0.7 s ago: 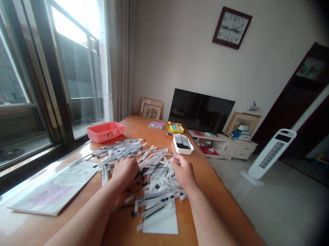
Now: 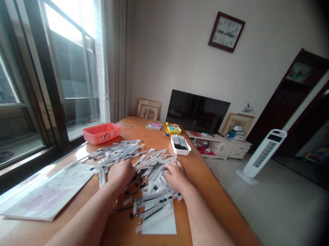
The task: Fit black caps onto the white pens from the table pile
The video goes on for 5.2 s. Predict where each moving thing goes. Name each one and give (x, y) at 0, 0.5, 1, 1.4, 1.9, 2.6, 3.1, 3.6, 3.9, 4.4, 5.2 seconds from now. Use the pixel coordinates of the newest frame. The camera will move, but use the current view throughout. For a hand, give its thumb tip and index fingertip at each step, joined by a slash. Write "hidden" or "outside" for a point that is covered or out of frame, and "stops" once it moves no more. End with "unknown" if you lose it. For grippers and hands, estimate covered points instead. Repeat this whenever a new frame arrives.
translucent white pen barrel: (176, 161) (190, 172) stops
white pen with black tip: hidden hidden hidden hidden (160, 161) (163, 164) (154, 167) (156, 166) (156, 169) (163, 161) (162, 161)
left hand: (131, 168)/(131, 170) (131, 166)/(130, 169) (131, 162)/(129, 165) (133, 160)/(132, 164) (151, 166)/(149, 169) (162, 168)/(158, 177) (159, 166)/(159, 177) (155, 162)/(157, 173) (155, 160)/(158, 173) (157, 163)/(152, 172) (154, 160)/(152, 172)
right hand: (167, 172)/(163, 168) (169, 168)/(164, 164) (157, 177)/(155, 172) (169, 165)/(166, 162) (175, 154)/(170, 159) (174, 154)/(168, 160) (187, 150)/(183, 154) (168, 158)/(164, 157) (166, 158)/(166, 167) (177, 153)/(174, 158) (178, 153)/(174, 157)

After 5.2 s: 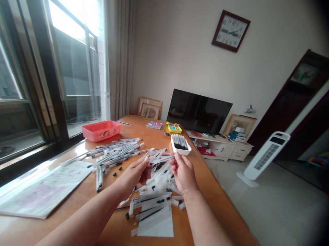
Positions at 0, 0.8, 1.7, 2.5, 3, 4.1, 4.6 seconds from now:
white pen with black tip: (161, 161) (161, 161) (162, 161) (145, 163) (141, 158) (135, 154) hidden
left hand: (152, 159)/(150, 171) (153, 161)/(150, 172) (152, 159)/(152, 171) (150, 169)/(146, 172) (138, 166)/(138, 164) (130, 159)/(130, 162) (153, 172)/(151, 177)
right hand: (177, 152)/(173, 156) (176, 153)/(172, 156) (178, 152)/(173, 155) (201, 150)/(195, 154) (182, 153)/(180, 153) (166, 159)/(164, 166) (167, 156)/(162, 163)

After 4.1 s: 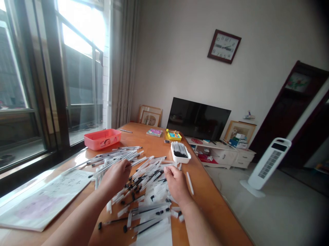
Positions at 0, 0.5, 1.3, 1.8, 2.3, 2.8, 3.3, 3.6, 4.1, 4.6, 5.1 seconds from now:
white pen with black tip: hidden (158, 175) (162, 176) (162, 176) (152, 184) (155, 180) (162, 174) stops
left hand: (130, 168)/(130, 171) (153, 181)/(151, 186) (162, 177)/(160, 189) (161, 177)/(160, 188) (158, 178)/(157, 190) (155, 174)/(155, 184) (156, 173)/(153, 181) (153, 170)/(151, 183) (153, 169)/(150, 182) (155, 171)/(152, 183) (156, 172)/(152, 183)
right hand: (166, 167)/(164, 175) (166, 164)/(161, 171) (171, 162)/(166, 169) (172, 162)/(165, 169) (183, 160)/(178, 165) (161, 169)/(159, 178) (175, 161)/(173, 168) (175, 161)/(171, 165) stops

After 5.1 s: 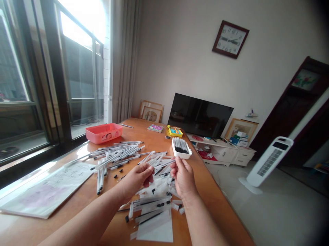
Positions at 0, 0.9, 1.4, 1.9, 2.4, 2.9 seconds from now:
white pen with black tip: (163, 165) (150, 168) (147, 161) (123, 157) hidden hidden
left hand: (157, 166)/(153, 176) (152, 168)/(147, 177) (149, 165)/(147, 165) (119, 161)/(120, 161) (117, 170)/(118, 169) (129, 163)/(131, 165)
right hand: (178, 156)/(173, 160) (196, 154)/(191, 159) (192, 155)/(189, 158) (166, 167)/(166, 163) (165, 166)/(163, 170) (166, 165)/(164, 172)

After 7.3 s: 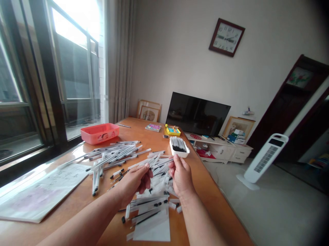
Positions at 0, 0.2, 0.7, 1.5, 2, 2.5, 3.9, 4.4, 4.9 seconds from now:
white pen with black tip: (161, 164) (162, 164) (161, 164) (162, 164) (162, 164) (163, 164) (134, 156) (118, 158) hidden
left hand: (150, 164)/(151, 177) (153, 166)/(151, 177) (151, 164)/(151, 177) (154, 166)/(152, 175) (155, 168)/(151, 175) (155, 167)/(152, 176) (138, 159)/(135, 156) (113, 162)/(114, 161) (113, 168)/(113, 170)
right hand: (177, 154)/(171, 159) (177, 155)/(171, 159) (177, 154)/(171, 159) (177, 155)/(171, 160) (177, 154)/(171, 160) (178, 154)/(172, 159) (175, 159)/(173, 157) (162, 167)/(162, 164) (163, 165)/(163, 166)

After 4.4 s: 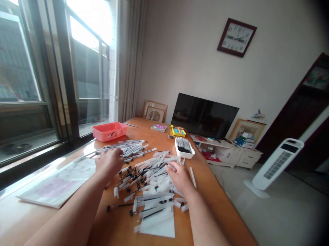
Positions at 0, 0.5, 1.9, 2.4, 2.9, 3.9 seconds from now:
left hand: (122, 158)/(122, 157) (121, 164)/(121, 166) (158, 169)/(156, 174) stops
right hand: (168, 166)/(168, 163) (169, 164)/(168, 165) (168, 162)/(168, 170) stops

